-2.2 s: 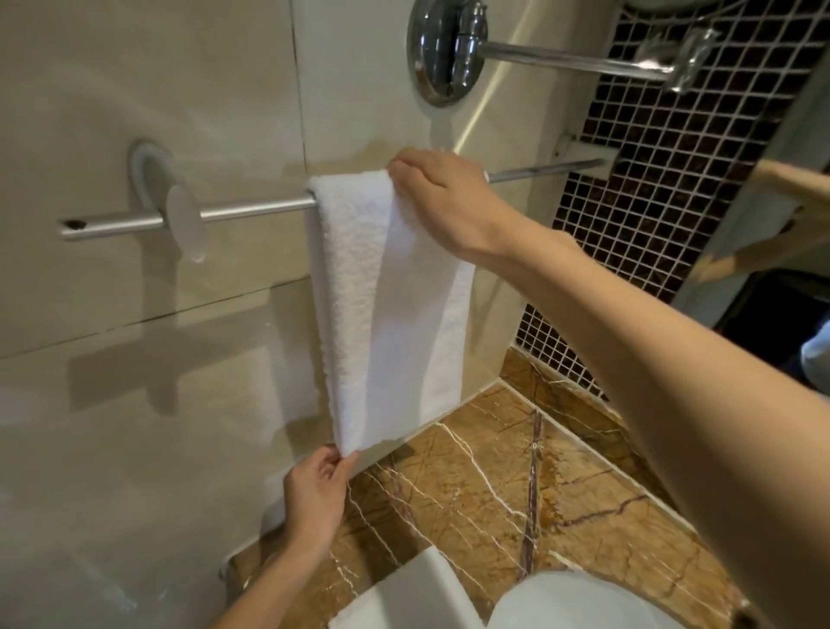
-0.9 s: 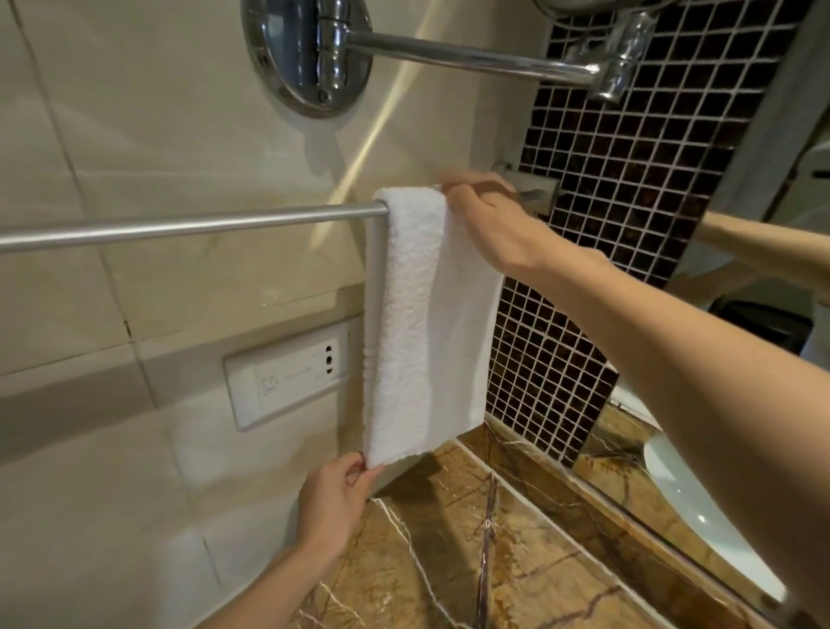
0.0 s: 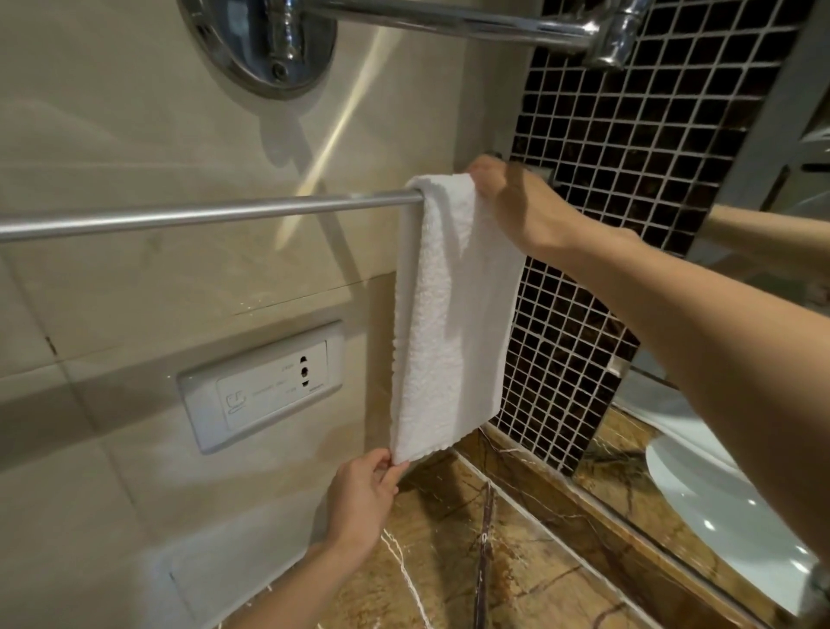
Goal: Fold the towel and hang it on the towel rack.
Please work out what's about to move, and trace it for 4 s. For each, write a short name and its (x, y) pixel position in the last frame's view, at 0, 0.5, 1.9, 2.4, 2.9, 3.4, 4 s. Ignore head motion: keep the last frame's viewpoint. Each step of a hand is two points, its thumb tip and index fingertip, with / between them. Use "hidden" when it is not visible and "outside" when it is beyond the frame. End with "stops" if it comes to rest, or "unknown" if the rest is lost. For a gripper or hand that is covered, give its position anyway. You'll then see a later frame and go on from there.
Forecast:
white hand towel: (454, 315) (454, 313) (469, 326) stops

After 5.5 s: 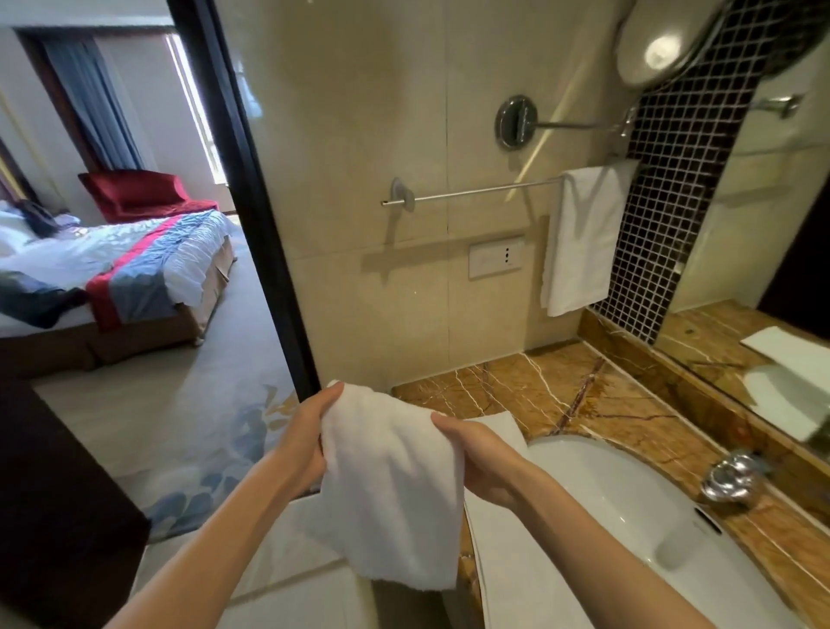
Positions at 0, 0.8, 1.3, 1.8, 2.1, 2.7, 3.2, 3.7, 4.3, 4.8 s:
white hand towel: (392, 480) (388, 324) (450, 195) (469, 93) (463, 98) (468, 198) (446, 235) (446, 255) (451, 244) (462, 247)
left hand: (347, 386)/(373, 396) (330, 203)/(342, 208) (392, 55)/(403, 48) outside outside (424, 104)/(429, 108) (428, 178)/(419, 172) (429, 181)/(428, 182) (496, 286)/(498, 282) (482, 350)/(498, 337)
right hand: (431, 417)/(412, 427) (440, 224)/(435, 235) (512, 38)/(504, 22) outside outside (512, 97)/(504, 94) (496, 168)/(498, 167) (473, 173)/(474, 175) (468, 186)/(468, 189) (466, 188)/(468, 189)

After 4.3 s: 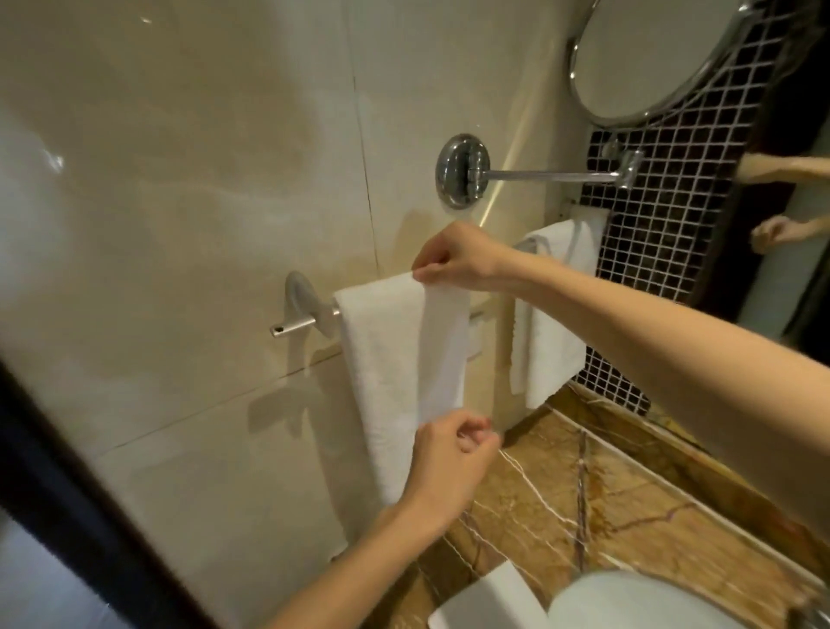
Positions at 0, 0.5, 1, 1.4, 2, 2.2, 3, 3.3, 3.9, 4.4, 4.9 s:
left hand: (496, 439)/(499, 432) (459, 486)/(474, 456) (465, 452)/(477, 450) (479, 438)/(473, 441) (468, 429)/(462, 423) (463, 429)/(464, 428) (472, 454)/(469, 454) (465, 442)/(460, 444) (465, 442)/(463, 449) (472, 439)/(466, 444) (478, 433)/(472, 436)

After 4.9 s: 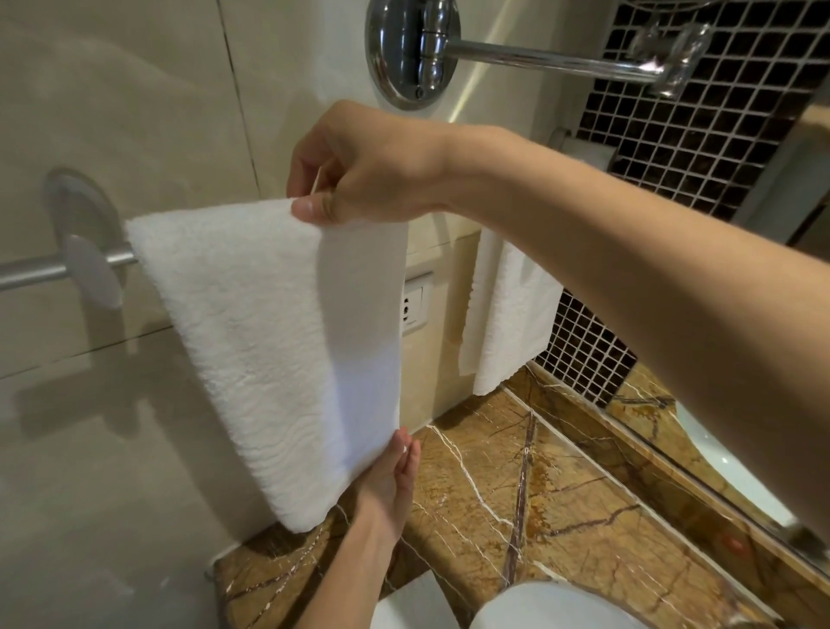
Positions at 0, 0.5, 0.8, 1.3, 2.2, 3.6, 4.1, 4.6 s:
white hand towel: (296, 353) (300, 350) (297, 352) (300, 347) (303, 365) (318, 369) (394, 335) (431, 322)
left hand: (406, 433)/(400, 431) (402, 452)/(395, 439) (394, 441)/(390, 438) (390, 441)/(386, 442) (308, 514)/(297, 493) (315, 517)/(307, 519) (361, 479)/(355, 483) (397, 448)/(385, 446)
right hand: (292, 203)/(297, 208) (292, 201)/(297, 207) (294, 201)/(301, 207) (295, 206)/(299, 210) (220, 199)/(227, 227) (253, 191)/(300, 231) (371, 168)/(391, 205) (420, 163)/(435, 198)

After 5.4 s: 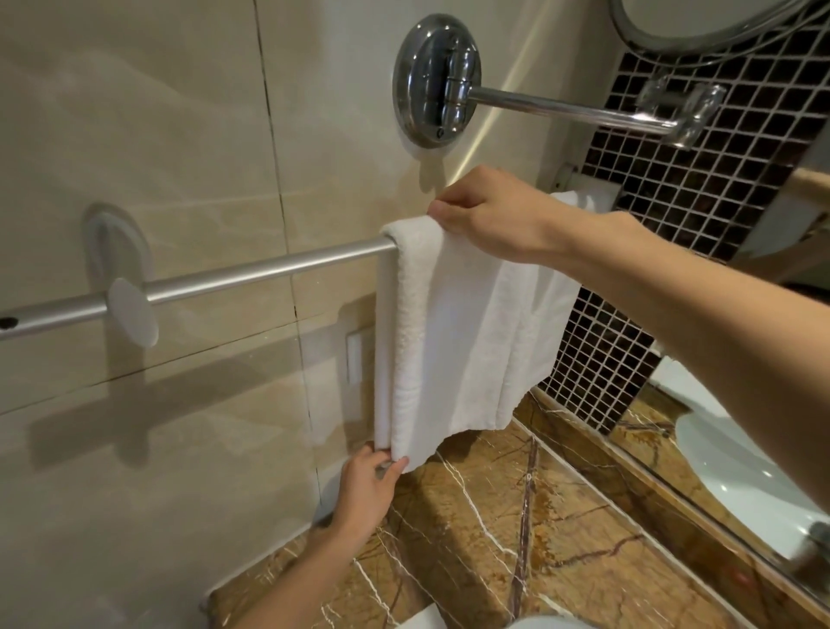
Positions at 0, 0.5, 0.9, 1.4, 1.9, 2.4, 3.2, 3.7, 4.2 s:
white hand towel: (447, 340) (441, 341) (442, 341) (444, 338) (446, 340) (439, 341) (438, 342) (437, 356) (444, 359)
left hand: (406, 459)/(406, 455) (398, 478)/(383, 496) (400, 479)/(392, 483) (405, 467)/(394, 478) (409, 480)/(405, 475) (399, 477)/(398, 487) (397, 471)/(394, 461) (391, 482)/(374, 444) (338, 568)/(341, 529)
right hand: (437, 206)/(472, 226) (433, 204)/(462, 234) (432, 205)/(460, 234) (432, 204)/(463, 229) (430, 204)/(462, 231) (433, 198)/(435, 222) (431, 207)/(435, 223) (442, 222)/(436, 219) (494, 469)/(494, 403)

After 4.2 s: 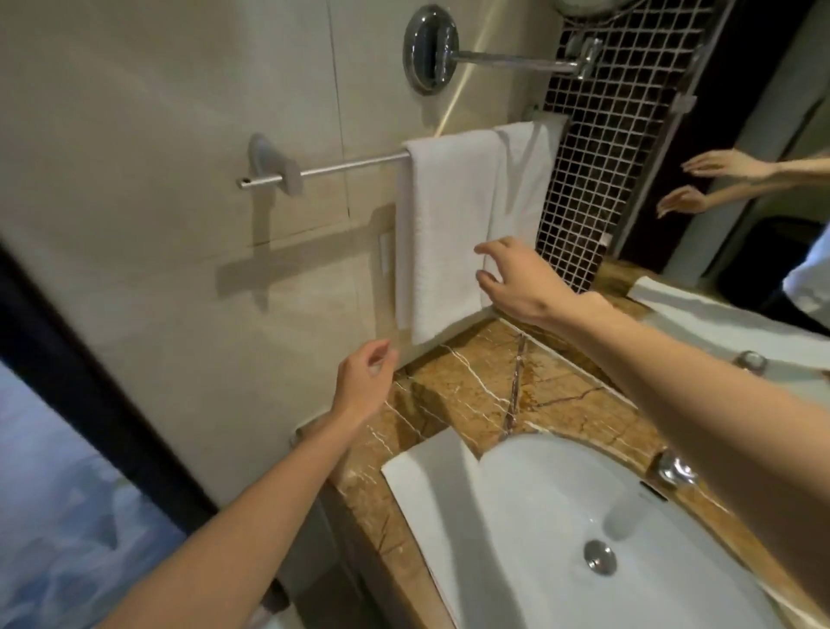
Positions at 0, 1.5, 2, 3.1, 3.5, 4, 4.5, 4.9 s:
white hand towel: (456, 538) outside outside outside (485, 626) (498, 543) (499, 432) (481, 284)
left hand: (392, 350)/(390, 339) outside outside (407, 516)/(424, 484) (376, 435)/(428, 434) (379, 416)/(373, 412) (336, 287)/(336, 275) (290, 35)/outside
right hand: (476, 271)/(476, 244) outside outside (511, 533)/(459, 565) (521, 485)/(463, 491) (472, 357)/(452, 382) (500, 254)/(515, 244) outside

